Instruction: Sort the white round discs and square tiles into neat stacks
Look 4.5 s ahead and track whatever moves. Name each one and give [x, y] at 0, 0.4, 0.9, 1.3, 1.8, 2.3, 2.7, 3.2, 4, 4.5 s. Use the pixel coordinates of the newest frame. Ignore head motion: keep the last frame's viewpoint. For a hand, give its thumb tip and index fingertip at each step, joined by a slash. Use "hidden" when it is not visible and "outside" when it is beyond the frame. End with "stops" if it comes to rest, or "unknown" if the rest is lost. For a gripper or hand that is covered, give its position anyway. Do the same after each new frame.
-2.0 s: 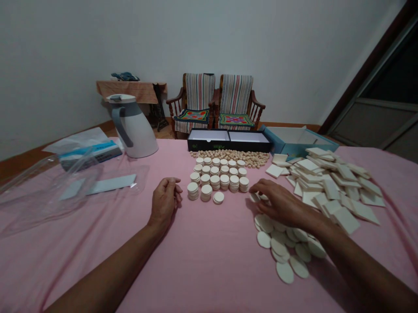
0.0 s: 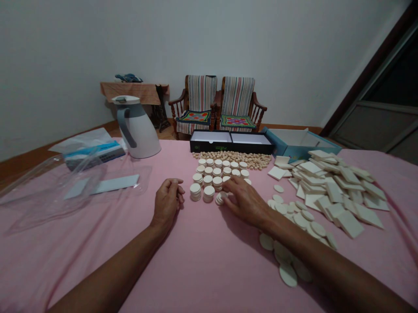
white round disc: [264, 209] [264, 209] [262, 204] [261, 203] [222, 195] [223, 194] [223, 194] hidden hidden hidden
white round disc: hidden hidden hidden hidden hidden hidden [258, 214] [222, 194] stops
right hand: [226, 196]/[223, 193] [273, 202]/[264, 199] [265, 203]/[258, 204] [266, 206]/[257, 203] [226, 197]/[222, 192] [279, 232]/[266, 226] [264, 219]/[256, 216] [229, 196]/[222, 192] [231, 202]/[229, 205] [269, 230]/[255, 224]

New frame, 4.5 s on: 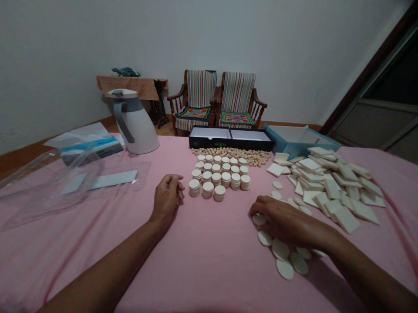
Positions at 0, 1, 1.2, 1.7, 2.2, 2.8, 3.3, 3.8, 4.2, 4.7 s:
white round disc: [259, 218] [221, 188] stops
white round disc: hidden hidden hidden [274, 200] [234, 196] [231, 194] [231, 194] [231, 194] hidden hidden
white round disc: hidden hidden hidden hidden hidden hidden [264, 196] [235, 193] stops
left hand: [181, 177]/[183, 179] [179, 176]/[181, 177] [188, 188]/[191, 185] [242, 231]/[237, 237] [234, 229]/[224, 236] [232, 226]/[224, 235] [233, 227]/[224, 235] [232, 226]/[223, 235] [232, 226]/[223, 234] [233, 225]/[238, 220]
right hand: [267, 225]/[254, 220] [257, 183]/[250, 180] [276, 196]/[269, 192] [281, 204]/[274, 199] [236, 200]/[228, 190] [274, 200]/[267, 196] [267, 199]/[264, 198] [235, 197]/[235, 193] [232, 195]/[232, 190] [274, 201]/[269, 195]

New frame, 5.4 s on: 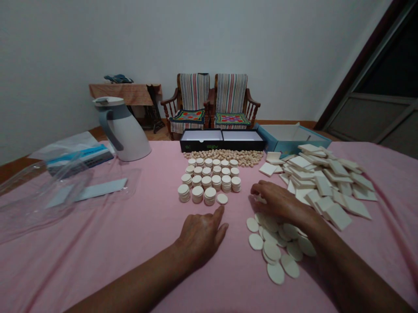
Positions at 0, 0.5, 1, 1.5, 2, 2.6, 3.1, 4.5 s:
white round disc: [259, 199] [252, 202] [226, 198] [222, 197] [222, 197] [222, 197] hidden hidden
white round disc: [269, 184] [269, 184] [269, 184] [269, 184] [263, 183] [256, 182] [221, 195] [221, 195]
right hand: [255, 198]/[253, 198] [256, 202]/[251, 201] [230, 203]/[223, 195] [237, 203]/[234, 207] [258, 188]/[254, 186] [258, 188]/[253, 180] [230, 196]/[223, 191] [262, 214]/[255, 213]

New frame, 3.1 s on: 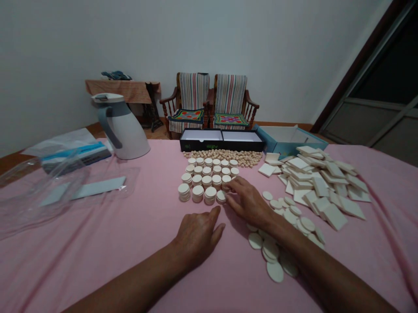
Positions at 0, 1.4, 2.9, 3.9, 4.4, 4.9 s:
pile of loose white discs: [281, 232] [281, 232] [295, 224] [286, 207] [279, 205] [279, 205]
left hand: [221, 225]/[220, 212] [221, 224]/[219, 211] [241, 283]/[240, 283] [243, 291]/[256, 284] [226, 244]/[229, 250] [224, 234]/[226, 242]
right hand: [230, 195]/[224, 190] [262, 213]/[255, 212] [254, 210]/[246, 199] [271, 216]/[267, 192] [259, 190]/[258, 189] [242, 207]/[236, 204]

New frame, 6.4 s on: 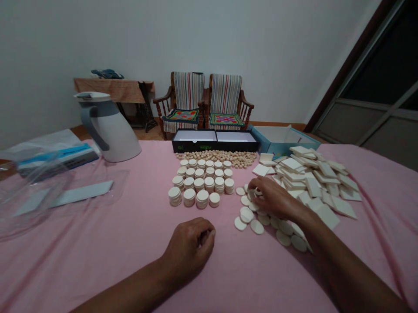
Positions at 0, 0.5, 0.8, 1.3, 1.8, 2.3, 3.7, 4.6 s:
white round disc: [252, 194] [241, 195] [216, 196] [214, 196] [214, 196] hidden hidden hidden
white round disc: hidden hidden hidden hidden [248, 189] [216, 194] [216, 195] hidden
white round disc: hidden hidden hidden hidden hidden hidden [233, 206] [215, 194]
left hand: [212, 233]/[213, 242] [212, 234]/[214, 243] [211, 235]/[213, 243] [211, 234]/[213, 244] [212, 234]/[214, 243] [211, 234]/[213, 243] [211, 234]/[213, 242] [209, 230]/[217, 231]
right hand: [256, 196]/[252, 193] [244, 201]/[238, 193] [222, 203]/[213, 194] [250, 187]/[245, 184] [250, 190]/[245, 187] [218, 202]/[209, 193] [236, 205]/[235, 200] [218, 197]/[218, 191]

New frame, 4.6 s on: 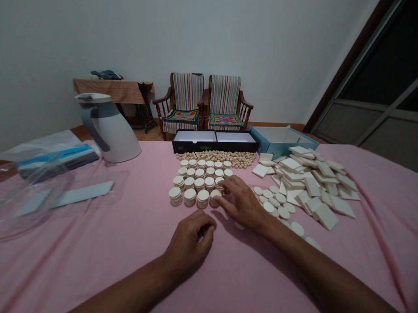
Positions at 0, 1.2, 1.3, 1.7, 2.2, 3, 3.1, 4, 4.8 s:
white round disc: hidden hidden hidden [242, 207] [242, 208] [227, 199] [227, 199] hidden hidden
right hand: [219, 197]/[219, 190] [227, 204]/[227, 200] [227, 203]/[227, 197] [246, 201]/[243, 198] [248, 212]/[242, 207] [246, 193]/[249, 194] [255, 202]/[251, 199] [230, 203]/[227, 195] [254, 194]/[247, 190]

